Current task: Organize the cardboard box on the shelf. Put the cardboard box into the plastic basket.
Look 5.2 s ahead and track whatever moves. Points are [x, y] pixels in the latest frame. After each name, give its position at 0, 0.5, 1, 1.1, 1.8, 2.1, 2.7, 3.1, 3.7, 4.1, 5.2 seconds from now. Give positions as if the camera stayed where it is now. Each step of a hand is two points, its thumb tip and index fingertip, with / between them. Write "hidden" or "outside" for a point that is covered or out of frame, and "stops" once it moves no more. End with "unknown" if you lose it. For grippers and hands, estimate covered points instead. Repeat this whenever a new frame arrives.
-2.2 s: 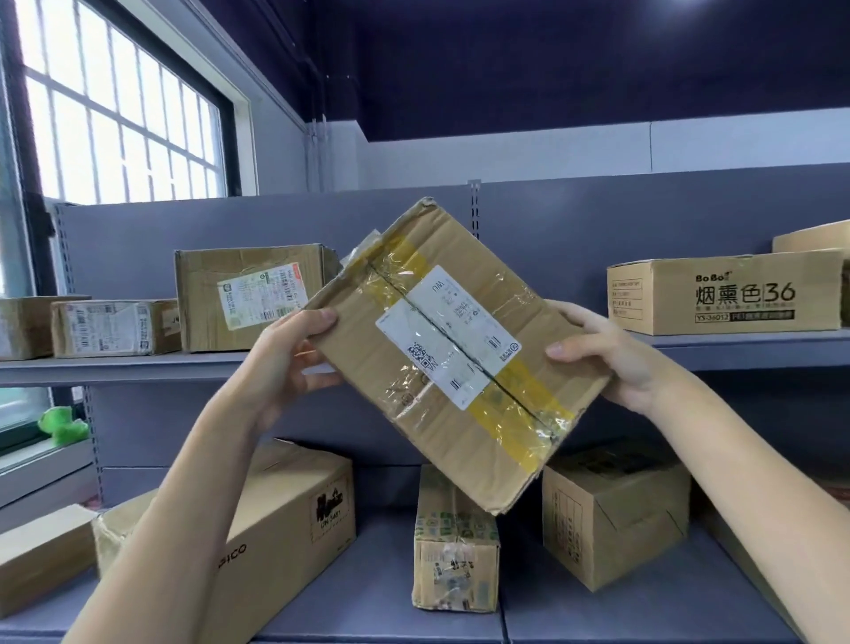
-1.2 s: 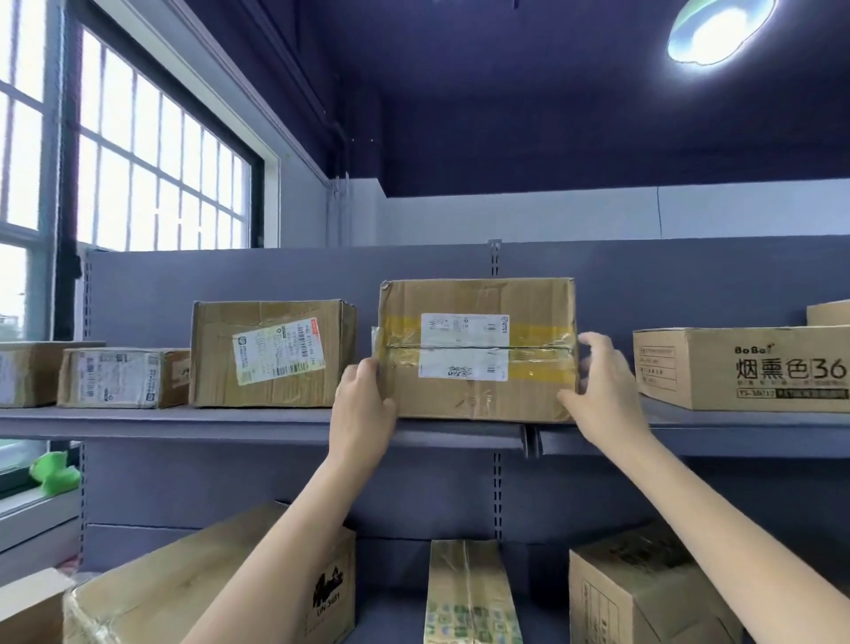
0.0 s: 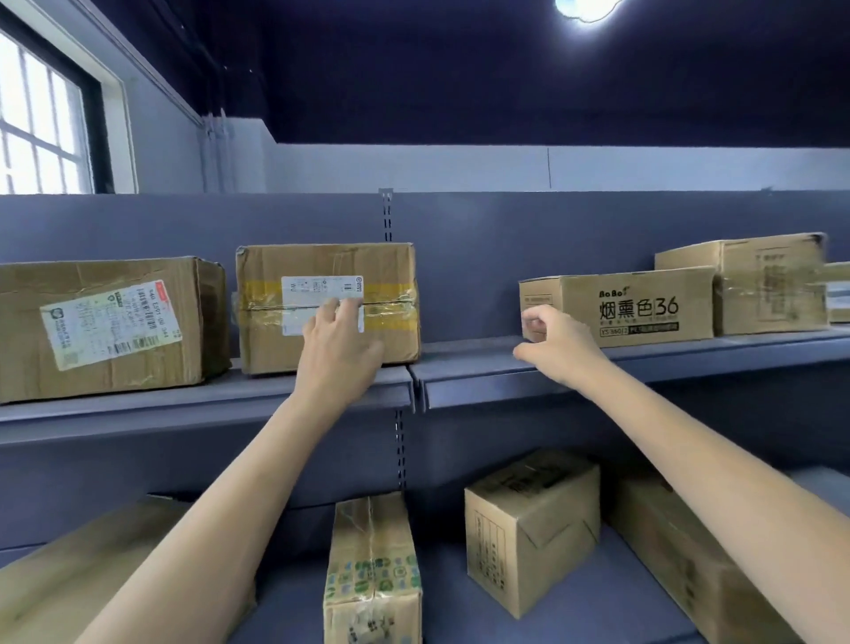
BoBo cardboard box with handwriting and slanted label: [619, 308] [619, 308] [621, 310] [622, 310] [639, 291] [635, 317] [625, 351] [618, 350] [608, 394] [597, 476] outside
left hand: [368, 340]/[357, 298] [558, 336]/[534, 305] [574, 327]/[568, 324] [589, 323]/[581, 320] [587, 278]/[563, 259] [592, 308]/[552, 275] [581, 346]/[559, 241] [588, 343]/[554, 250] [609, 412]/[559, 367] [599, 503]/[606, 475] outside
right hand: [517, 345]/[521, 308] [717, 324]/[714, 297] [711, 312]/[721, 289] [700, 312]/[708, 283] [766, 296]/[761, 263] [740, 316]/[735, 273] [745, 330]/[746, 293] [763, 360]/[738, 351] [696, 394]/[686, 353] [675, 454]/[648, 409] outside

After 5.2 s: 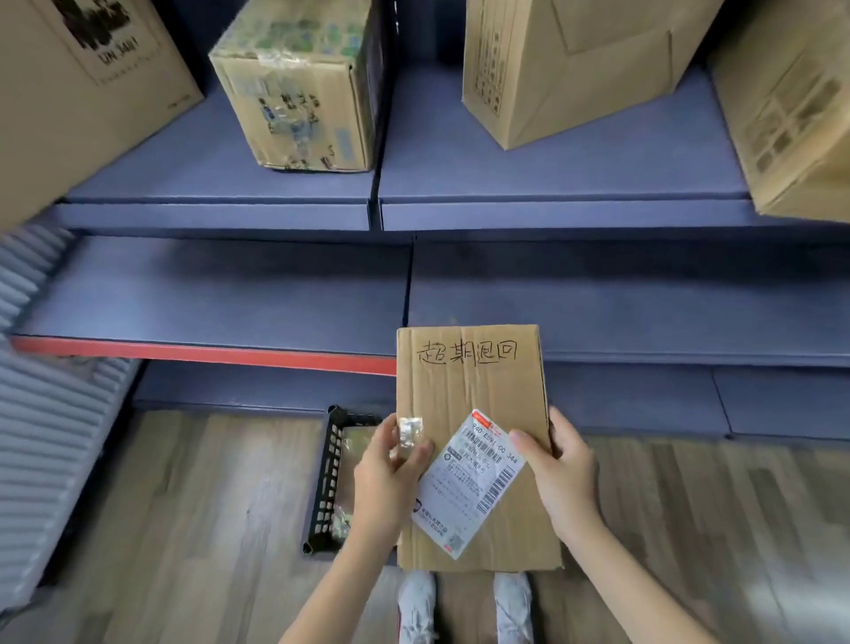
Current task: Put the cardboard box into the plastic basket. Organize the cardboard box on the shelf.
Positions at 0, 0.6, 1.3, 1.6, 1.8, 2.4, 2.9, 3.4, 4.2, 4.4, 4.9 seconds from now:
BoBo cardboard box with handwriting and slanted label: [475, 446] [451, 472] [450, 467] [451, 466] [451, 464] [451, 465] [454, 474] [454, 474] [454, 474] [454, 474] hidden
left hand: [428, 439]/[412, 420] [437, 495]/[429, 487] [440, 483]/[432, 478] [441, 485]/[425, 474] [444, 487]/[424, 474] [444, 494]/[443, 482] [440, 491]/[433, 469] [434, 471]/[423, 444] [410, 351]/[398, 289] [415, 285]/[401, 202] unknown
right hand: [511, 436]/[515, 408] [488, 483]/[503, 467] [480, 480]/[496, 463] [481, 482]/[489, 465] [480, 479]/[491, 463] [469, 488]/[482, 469] [469, 491]/[480, 470] [474, 477]/[482, 454] [509, 350]/[526, 297] [538, 269]/[563, 191] unknown

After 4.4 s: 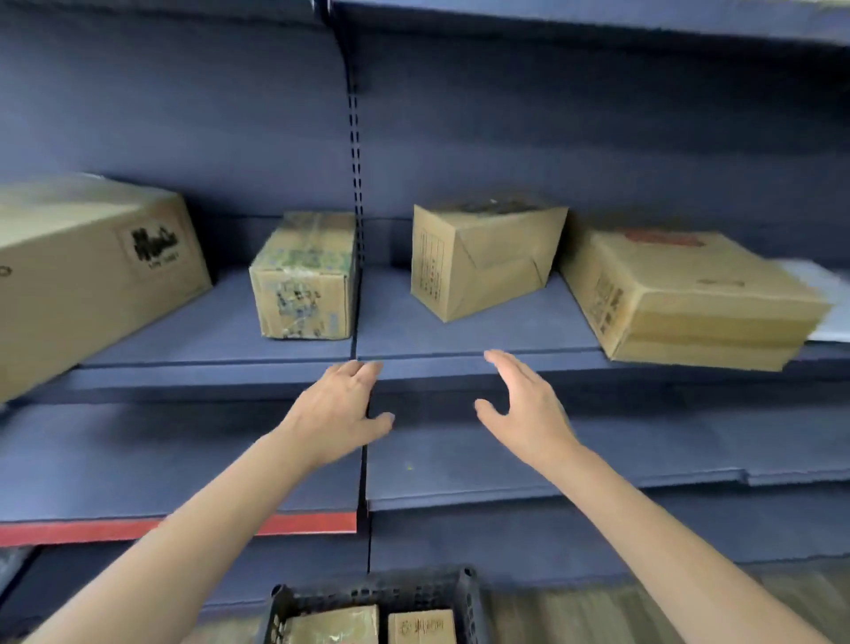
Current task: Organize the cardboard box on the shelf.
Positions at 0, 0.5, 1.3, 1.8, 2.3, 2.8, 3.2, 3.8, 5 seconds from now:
left hand: [393, 409]/[380, 352] [485, 94]/[480, 5] outside outside outside outside outside outside outside
right hand: [478, 392]/[486, 342] [649, 103]/[680, 9] outside outside outside outside outside outside outside

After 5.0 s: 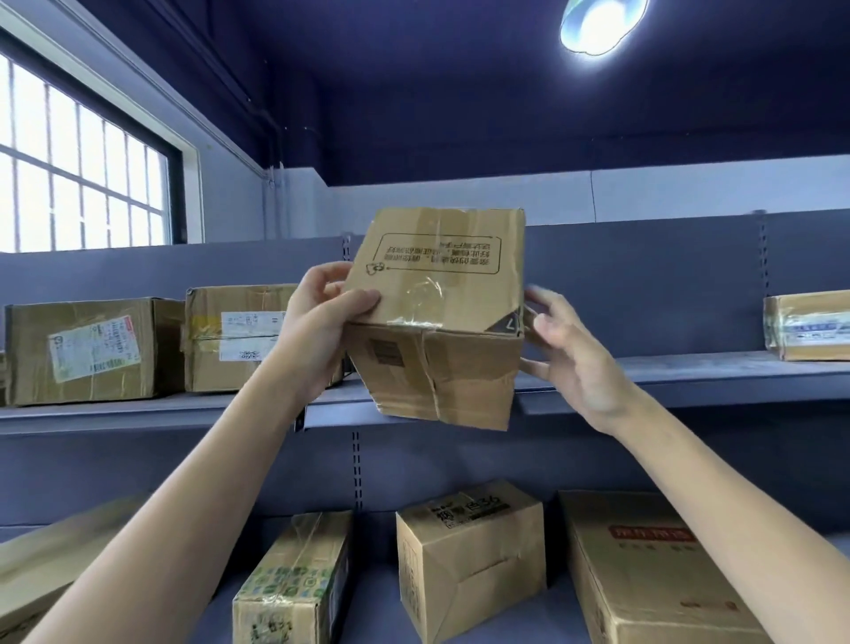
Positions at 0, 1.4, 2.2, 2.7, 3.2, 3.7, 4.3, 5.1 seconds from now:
cardboard box with red characters and white label: [436, 316] [421, 341] [452, 293] [447, 333] [440, 330] [430, 329] [475, 328] [475, 328]
left hand: [380, 295]/[364, 269] [406, 264]/[381, 317] [401, 296]/[331, 214] [377, 303]/[343, 285] [370, 369]/[374, 358] [378, 363]/[376, 343] [403, 380]/[407, 352] [771, 432]/[744, 370]
right hand: [518, 316]/[506, 296] [503, 358]/[517, 336] [522, 316]/[556, 253] [532, 332]/[537, 273] [505, 389]/[502, 346] [490, 366]/[487, 363] [501, 373]/[505, 347] outside

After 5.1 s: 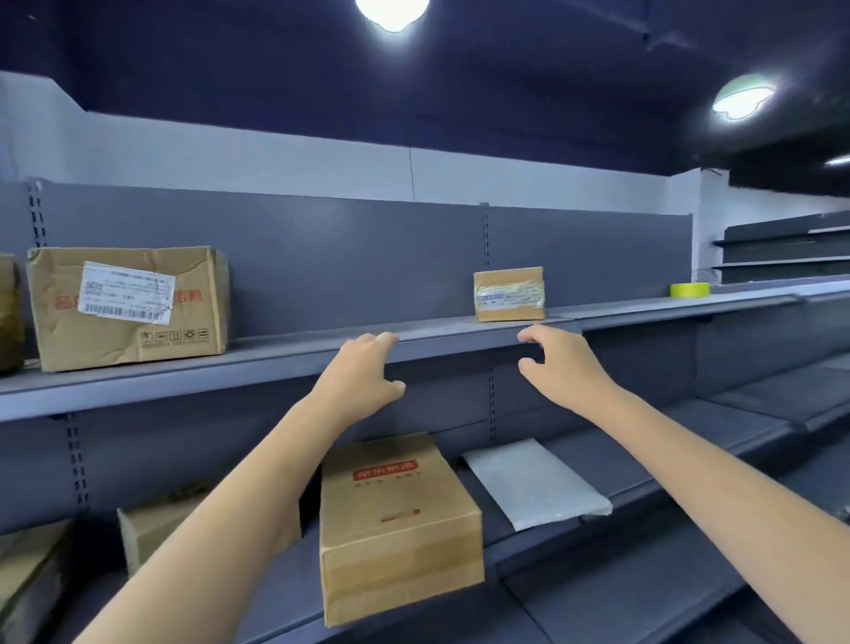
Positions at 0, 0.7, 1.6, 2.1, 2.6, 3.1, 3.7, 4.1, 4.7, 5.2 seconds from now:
small cardboard box with clear tape and handwriting: [509, 295] [509, 295] [505, 298] [468, 279] [391, 265] [381, 283] [374, 281] [376, 271] [377, 294] [286, 295]
left hand: [400, 379]/[396, 333] [461, 317]/[457, 291] [493, 299]/[481, 290] [460, 278]/[455, 265] [372, 255]/[364, 213] [362, 272]/[353, 232] [365, 346]/[337, 320] [337, 300]/[309, 262] [353, 311]/[342, 302] [272, 307]/[263, 285]
right hand: [524, 355]/[517, 330] [545, 326]/[542, 305] [517, 302]/[525, 288] [490, 274]/[495, 269] [419, 252]/[423, 238] [411, 255]/[414, 244] [380, 244]/[395, 209] [435, 242]/[446, 251] [421, 293]/[429, 276] [358, 289]/[351, 278]

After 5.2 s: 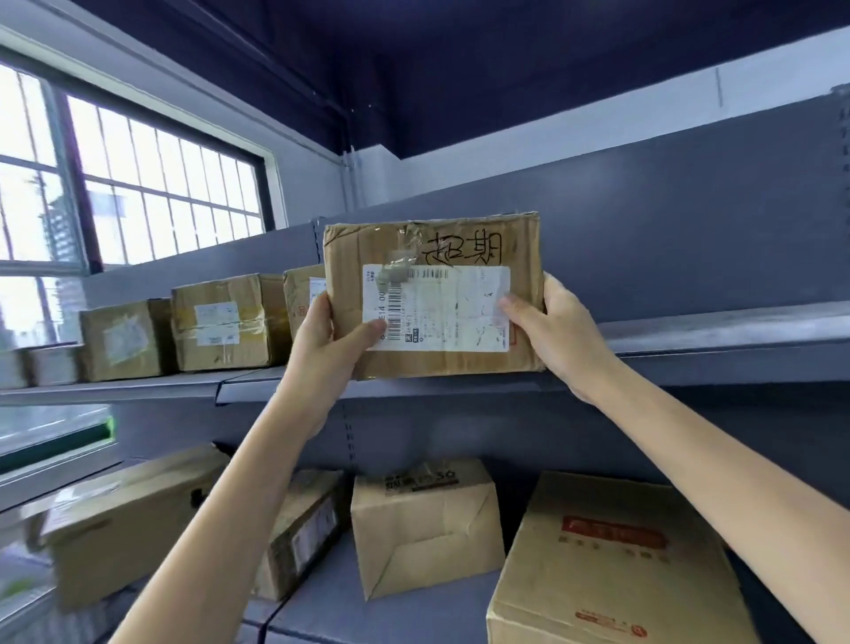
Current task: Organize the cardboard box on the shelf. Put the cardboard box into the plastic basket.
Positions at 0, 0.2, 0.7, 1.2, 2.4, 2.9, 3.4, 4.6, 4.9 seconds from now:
small cardboard box with clear tape and handwriting: [434, 296] [349, 344] [37, 556] outside outside outside outside outside outside
left hand: [381, 316]/[366, 291] [286, 381]/[272, 349] outside outside outside outside outside outside outside
right hand: [500, 284]/[501, 268] [418, 328]/[429, 293] [145, 527]/[151, 494] outside outside outside outside outside outside

